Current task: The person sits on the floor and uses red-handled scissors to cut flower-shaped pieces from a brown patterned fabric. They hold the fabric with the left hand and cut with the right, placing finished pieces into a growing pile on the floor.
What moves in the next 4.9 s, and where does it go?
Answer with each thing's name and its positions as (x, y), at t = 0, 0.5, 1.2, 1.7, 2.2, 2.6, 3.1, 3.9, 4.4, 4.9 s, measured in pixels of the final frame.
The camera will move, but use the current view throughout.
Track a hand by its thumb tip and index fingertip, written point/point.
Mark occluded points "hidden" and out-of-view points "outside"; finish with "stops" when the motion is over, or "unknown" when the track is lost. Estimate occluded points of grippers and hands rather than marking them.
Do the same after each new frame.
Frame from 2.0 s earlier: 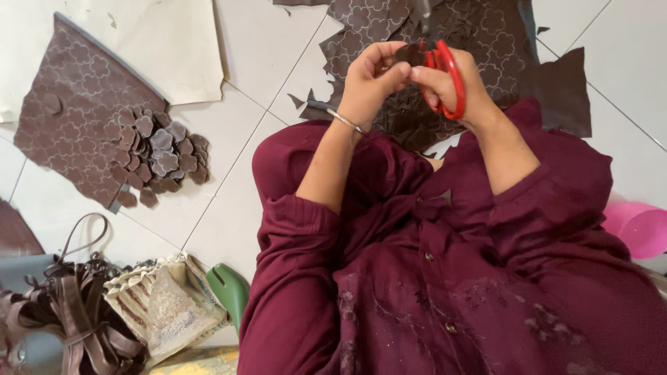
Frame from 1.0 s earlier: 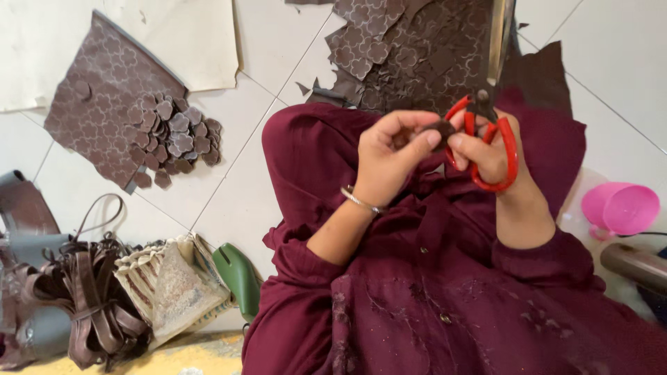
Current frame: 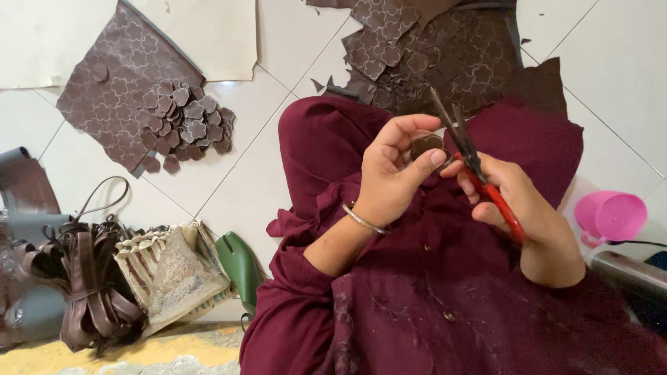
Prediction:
red-handled scissors: (472, 165) (476, 167) (478, 153) (492, 131) (464, 17) (471, 25) (444, 57) (423, 88) (423, 78) (423, 75)
small brown flower cutout: (428, 148) (431, 145) (362, 106) hidden hidden hidden hidden hidden hidden hidden
left hand: (440, 155)/(434, 122) (440, 155)/(431, 117) (361, 112)/(348, 97) (220, 92)/(188, 86) (383, 58)/(378, 32) (375, 65)/(376, 38) (393, 56)/(391, 37) (405, 56)/(395, 45) (404, 54)/(394, 39) (401, 51)/(393, 36)
right hand: (479, 216)/(451, 176) (485, 213)/(452, 176) (483, 192)/(454, 170) (485, 153)/(471, 148) (443, 49)/(448, 55) (439, 45)/(443, 48) (421, 74)/(422, 82) (411, 105)/(411, 105) (428, 91)/(415, 109) (434, 87)/(425, 112)

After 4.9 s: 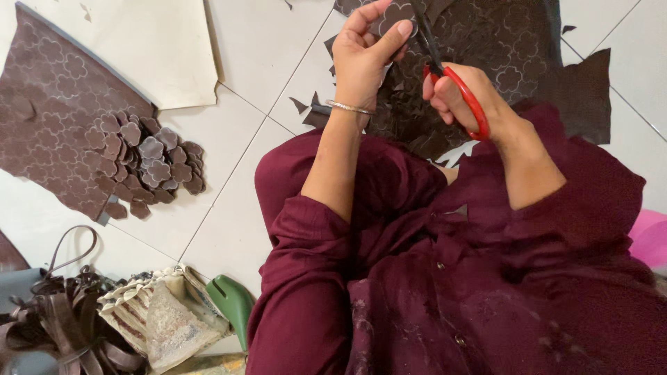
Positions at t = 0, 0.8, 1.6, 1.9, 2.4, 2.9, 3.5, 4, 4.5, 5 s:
red-handled scissors: (434, 60) (433, 62) (438, 62) (439, 60) (439, 61) (443, 63) (441, 64) (433, 62) (438, 62) (464, 32)
small brown flower cutout: (398, 21) (403, 28) (394, 22) (389, 17) (392, 19) (391, 23) (396, 27) (395, 23) (392, 23) (413, 49)
left hand: (405, 25)/(394, 3) (409, 27)/(399, 16) (401, 25)/(396, 12) (397, 21)/(395, 11) (399, 23)/(396, 24) (397, 17)/(391, 29) (401, 22)/(394, 38) (400, 18)/(396, 30) (397, 20)/(393, 29) (427, 60)/(423, 38)
right hand: (449, 84)/(435, 100) (447, 85)/(425, 99) (458, 80)/(447, 105) (459, 82)/(449, 105) (458, 81)/(441, 98) (461, 84)/(457, 102) (462, 91)/(451, 103) (452, 81)/(449, 105) (456, 78)/(449, 106) (439, 64)/(440, 56)

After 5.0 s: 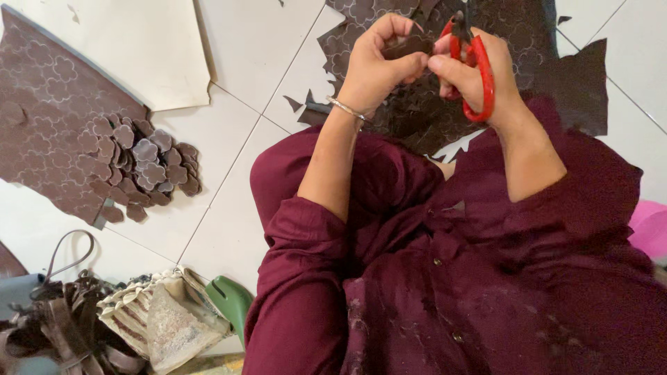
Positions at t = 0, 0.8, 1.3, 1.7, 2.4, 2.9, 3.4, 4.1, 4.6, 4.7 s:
red-handled scissors: (460, 27) (433, 52) (434, 56) (436, 56) (432, 55) (437, 54) (442, 56) (441, 51) (438, 56) (436, 55)
small brown flower cutout: (410, 46) (402, 21) (401, 20) (401, 19) (401, 20) (396, 20) (392, 21) (389, 18) (401, 23) (401, 23)
left hand: (424, 57)/(419, 34) (408, 26)/(403, 32) (409, 24)/(402, 37) (410, 23)/(402, 35) (407, 22)/(402, 33) (404, 21)/(400, 30) (399, 23)/(395, 28) (392, 19)/(386, 21) (407, 25)/(401, 32) (406, 26)/(400, 33)
right hand: (435, 61)/(437, 53) (438, 81)/(420, 69) (451, 88)/(420, 85) (446, 89)/(427, 89) (451, 82)/(429, 90) (457, 76)/(443, 92) (460, 78)/(458, 96) (458, 76)/(425, 78) (438, 79)/(426, 81) (449, 80)/(427, 84)

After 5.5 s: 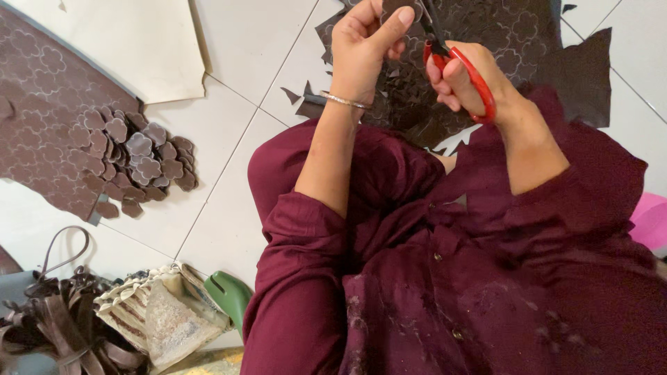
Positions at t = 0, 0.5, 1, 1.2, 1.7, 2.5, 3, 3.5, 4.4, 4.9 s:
red-handled scissors: (437, 44) (437, 44) (437, 45) (438, 45) (443, 48) (442, 52) (434, 50) (448, 24) outside outside
small brown flower cutout: (400, 11) (389, 9) (390, 13) (389, 12) (387, 10) (385, 13) (393, 13) (385, 6) hidden hidden
left hand: (405, 13)/(400, 19) (398, 7)/(396, 2) (401, 13)/(396, 16) (400, 14)/(397, 11) (394, 9)/(394, 11) (396, 14)/(392, 15) (402, 15)/(396, 25) (389, 8)/(390, 12) (317, 1)/outside (350, 9)/outside
right hand: (459, 68)/(440, 81) (454, 73)/(439, 83) (428, 65)/(429, 78) (438, 72)/(437, 80) (457, 77)/(457, 87) (456, 81)/(456, 92) (458, 69)/(441, 90) (461, 35)/(435, 68) outside/(442, 16) outside/(440, 15)

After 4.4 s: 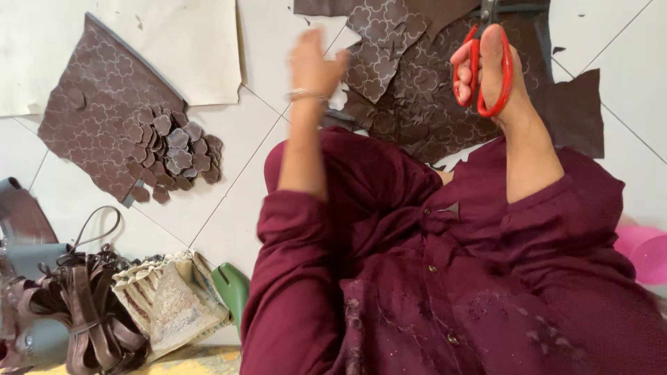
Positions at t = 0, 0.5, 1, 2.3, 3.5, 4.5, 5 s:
red-handled scissors: (488, 19) (473, 27) (506, 7) (476, 39) (473, 40) (535, 7) (502, 18)
brown flower-patterned fabric sheet: (381, 44) (394, 16) (419, 13) (356, 3) (402, 22) (445, 26) (401, 1)
left hand: (349, 43)/(318, 16) (377, 51)/(374, 32) (412, 56)/(395, 25) (367, 23)/(363, 10) (361, 26)/(376, 14) (411, 70)/outside (392, 19)/(394, 5)
right hand: (500, 30)/(458, 62) (445, 47)/(457, 61) (472, 45)/(488, 32) (455, 54)/(461, 66) (450, 60)/(456, 64) (486, 42)/(502, 28) (471, 41)/(469, 35)

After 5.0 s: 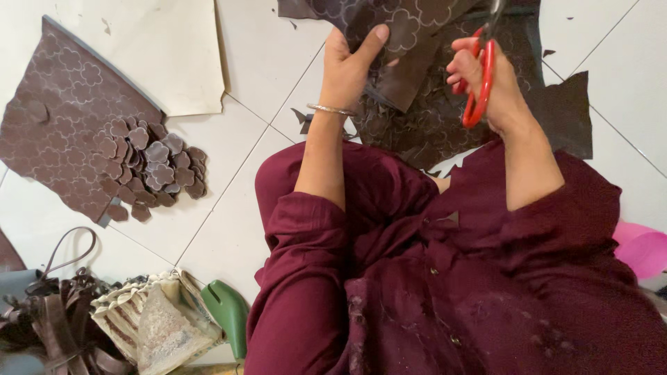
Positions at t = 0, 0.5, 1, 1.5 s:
red-handled scissors: (489, 29) (432, 67) (437, 62) (440, 61)
brown flower-patterned fabric sheet: (391, 12) (388, 16) (385, 18) (378, 20)
left hand: (383, 30)/(383, 16) (388, 29)/(388, 16) (401, 35)/(393, 17) (401, 35)/(391, 19)
right hand: (460, 52)/(456, 45) (422, 97)/(412, 85) (443, 89)/(418, 88) (446, 84)/(426, 87)

